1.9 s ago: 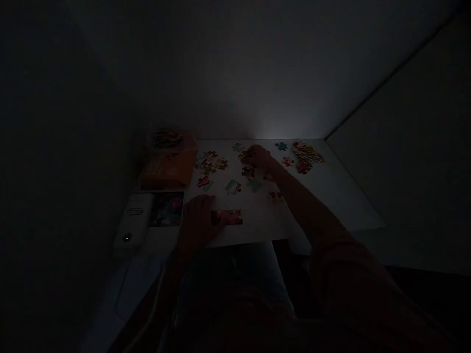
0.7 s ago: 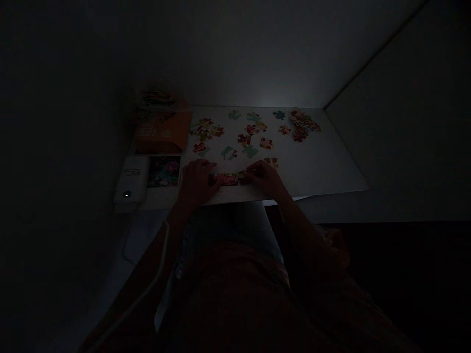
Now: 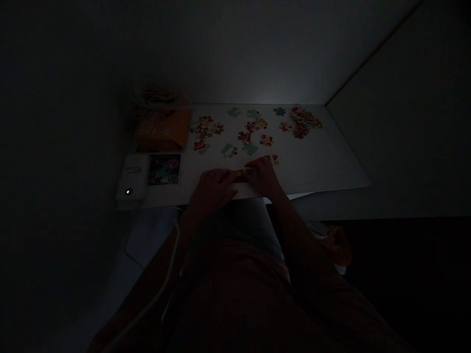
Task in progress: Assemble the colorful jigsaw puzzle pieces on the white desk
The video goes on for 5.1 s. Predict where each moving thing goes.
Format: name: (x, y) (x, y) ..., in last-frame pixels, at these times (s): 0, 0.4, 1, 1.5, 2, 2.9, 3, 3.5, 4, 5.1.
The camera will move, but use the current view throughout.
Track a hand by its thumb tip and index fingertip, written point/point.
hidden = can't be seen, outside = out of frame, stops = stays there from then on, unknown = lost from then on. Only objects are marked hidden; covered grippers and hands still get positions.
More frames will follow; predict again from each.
right hand: (243, 174)/(244, 168) (274, 160)/(275, 156) (269, 165)/(274, 162) (269, 168)/(272, 163) (271, 166)/(272, 163) (273, 165)/(274, 162) (273, 164)/(274, 161) (273, 165)/(274, 162) (273, 165)/(274, 161) (276, 162)/(279, 158)

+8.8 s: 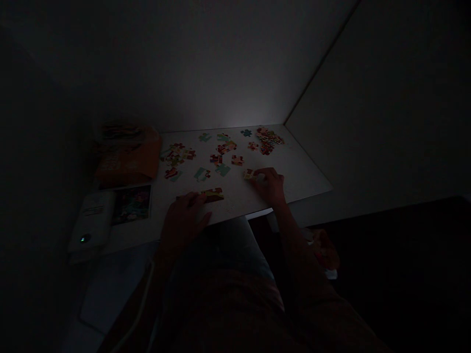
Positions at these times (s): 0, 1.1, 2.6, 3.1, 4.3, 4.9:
mint green puzzle piece: (223, 137) (223, 137) (213, 125) (248, 151) (252, 163) (252, 163)
yellow and pink puzzle piece: (230, 146) (230, 146) (230, 146) (230, 146) (223, 130) (231, 155)
right hand: (250, 178)/(254, 175) (248, 179)/(252, 178) (218, 121)/(226, 118) (251, 147)/(257, 148) (227, 129)/(229, 121) (242, 157)/(244, 131)

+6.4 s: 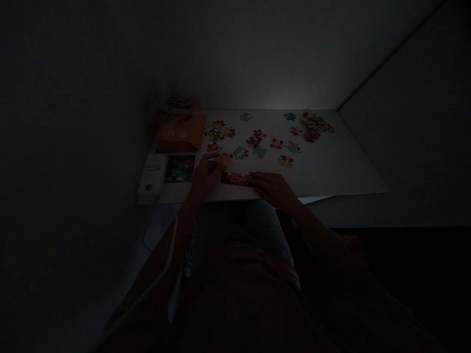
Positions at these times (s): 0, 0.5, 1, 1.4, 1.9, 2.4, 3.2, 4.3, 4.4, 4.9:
left hand: (221, 164)/(217, 157) (224, 166)/(221, 160) (225, 166)/(221, 161) (227, 171)/(225, 161) (224, 170)/(223, 162) (228, 177)/(225, 165) (235, 184)/(229, 170) (234, 182)/(228, 166) stops
right hand: (254, 188)/(247, 182) (254, 184)/(248, 177) (257, 180)/(254, 172) (266, 171)/(267, 164) (271, 169)/(271, 164) (267, 172)/(265, 172) (255, 164)/(258, 157) (276, 167)/(277, 161) (279, 172)/(283, 163) (271, 181)/(272, 170)

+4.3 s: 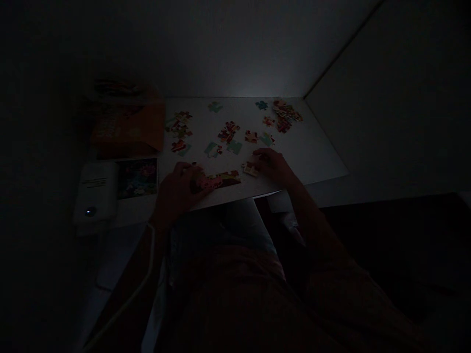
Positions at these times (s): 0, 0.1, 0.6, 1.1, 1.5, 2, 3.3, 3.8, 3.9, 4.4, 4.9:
red and cream patterned puzzle piece: (250, 169) (250, 169) (248, 173) (249, 174) (247, 176) (245, 173) (247, 175) (283, 154) stops
right hand: (253, 164)/(254, 157) (257, 169)/(259, 159) (249, 178)/(249, 167) (250, 179)/(251, 164) (249, 180)/(249, 170) (248, 175)/(241, 171) (247, 181)/(242, 172) (284, 159)/(287, 154) (287, 155)/(291, 152) (221, 141)/(223, 136) (185, 125)/(190, 119)

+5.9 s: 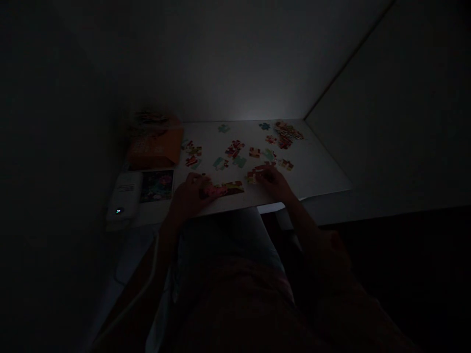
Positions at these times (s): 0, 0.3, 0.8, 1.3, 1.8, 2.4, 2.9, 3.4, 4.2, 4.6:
dark red and green puzzle piece: (254, 176) (251, 181) (249, 183) (247, 183) (249, 183) (250, 183) (248, 184) (248, 183) (247, 187) (247, 187)
right hand: (255, 176)/(254, 170) (249, 181)/(247, 178) stops

